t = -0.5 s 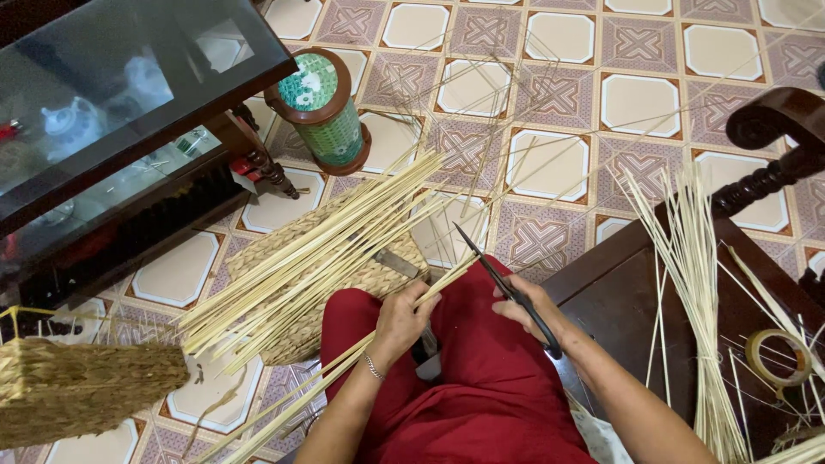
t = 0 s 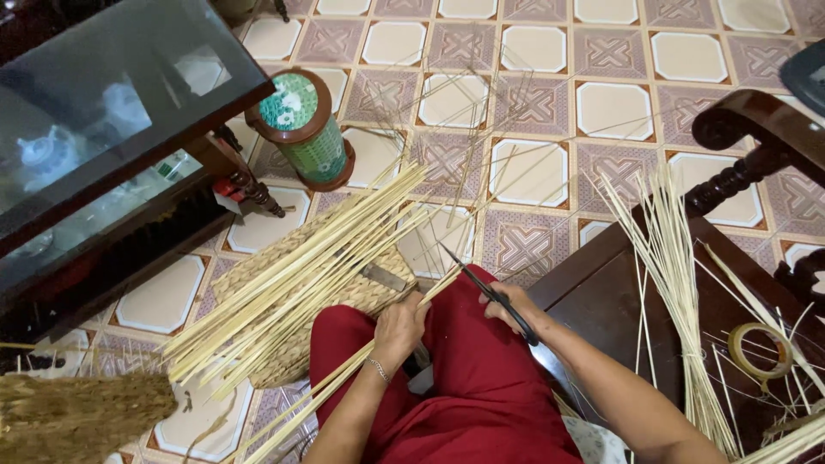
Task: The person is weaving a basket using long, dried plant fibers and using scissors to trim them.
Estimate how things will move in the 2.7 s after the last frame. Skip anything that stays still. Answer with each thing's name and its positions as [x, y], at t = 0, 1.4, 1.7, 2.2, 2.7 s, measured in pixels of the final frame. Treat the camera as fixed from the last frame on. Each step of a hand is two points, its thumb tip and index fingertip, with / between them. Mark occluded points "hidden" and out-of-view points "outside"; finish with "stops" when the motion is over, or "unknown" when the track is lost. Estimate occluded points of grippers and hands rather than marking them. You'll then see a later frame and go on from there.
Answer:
black scissors: [496, 298] [533, 294] [594, 331] [606, 342] hidden
small bunch of dried plant fiber strips: [351, 365] [349, 366] [330, 381] [314, 324] [322, 305]
left hand: [428, 303]/[420, 304] [426, 305]/[414, 297] [417, 303]/[414, 299] [396, 257]/[395, 242] [399, 238]/[401, 231]
right hand: [486, 309]/[483, 300] [511, 296]/[528, 274] [586, 349]/[609, 323] [602, 360]/[623, 334] [538, 297]/[542, 287]

